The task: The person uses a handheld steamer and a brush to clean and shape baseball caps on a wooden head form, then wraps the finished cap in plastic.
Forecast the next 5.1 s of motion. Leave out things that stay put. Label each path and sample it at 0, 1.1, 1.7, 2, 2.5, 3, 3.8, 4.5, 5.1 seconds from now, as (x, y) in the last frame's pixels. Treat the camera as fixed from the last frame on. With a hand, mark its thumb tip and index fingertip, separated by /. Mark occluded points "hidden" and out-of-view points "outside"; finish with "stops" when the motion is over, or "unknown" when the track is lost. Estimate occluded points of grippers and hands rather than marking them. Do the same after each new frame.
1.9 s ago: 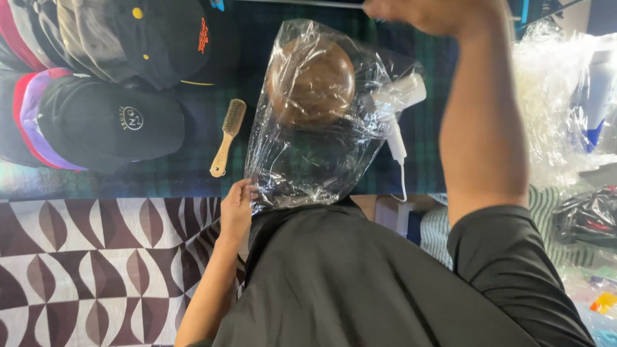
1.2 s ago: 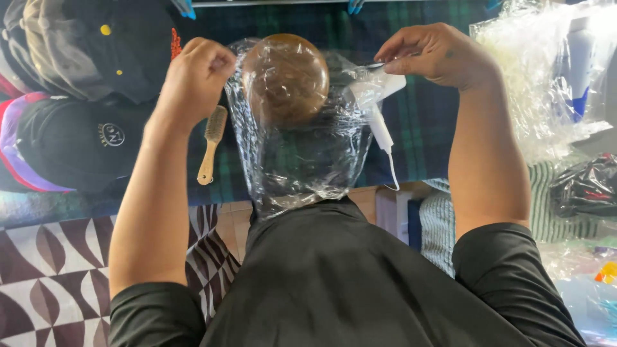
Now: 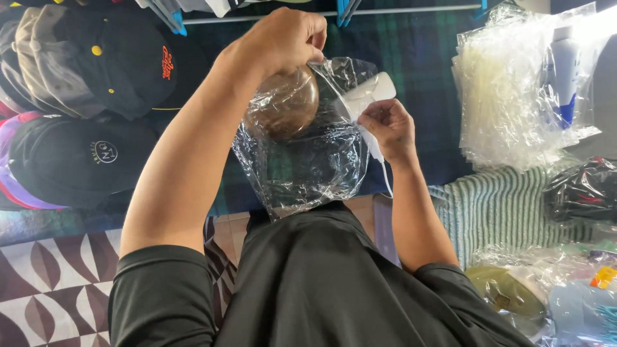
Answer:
clear plastic bag: (308, 143) (302, 144) (303, 143) (302, 141) (304, 139) (302, 140) (291, 125) (288, 124) (282, 132)
left hand: (321, 64)/(321, 53) (327, 46)/(328, 44) (319, 62)/(320, 53) (322, 59)/(318, 47) (322, 43)/(328, 42) (328, 45)/(331, 34) (244, 45)/(249, 51) (193, 101)/(196, 101) (179, 88)/(183, 97)
right hand: (362, 121)/(371, 110) (355, 122)/(361, 111) (358, 120)/(364, 113) (360, 120)/(365, 113) (358, 125)/(364, 116) (345, 57)/(339, 41) (364, 30)/(370, 33) (388, 19)/(352, 24) (391, 33)/(366, 39)

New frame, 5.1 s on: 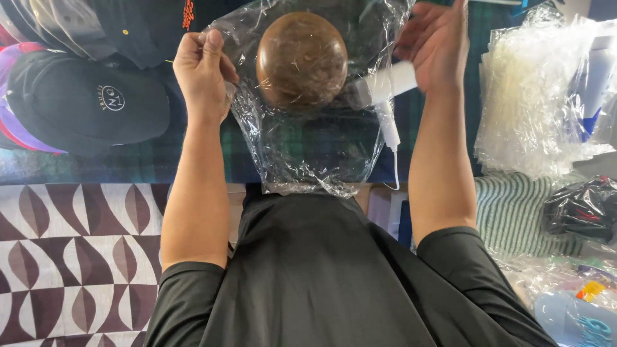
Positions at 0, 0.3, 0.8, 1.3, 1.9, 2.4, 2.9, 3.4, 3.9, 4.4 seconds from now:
clear plastic bag: (313, 101) (311, 109) (300, 109) (301, 101) (313, 112) (314, 89) (329, 97) (312, 147) (304, 140) (300, 143)
left hand: (215, 33)/(216, 45) (225, 61)/(215, 45) (214, 60)/(217, 65) (261, 171)/(249, 161) (239, 178)/(245, 174) (243, 121)/(212, 89) (242, 171)/(238, 156) (203, 122)/(194, 113) (271, 129)/(235, 106) (294, 173)/(294, 132)
right hand: (451, 10)/(419, 13) (387, 99)/(386, 87) (378, 124)/(374, 109) (368, 132)/(369, 126) (360, 193)/(361, 169) (376, 120)/(384, 96) (412, 152)/(426, 125) (426, 124)/(445, 94) (350, 132)/(368, 103) (302, 168)/(317, 128)

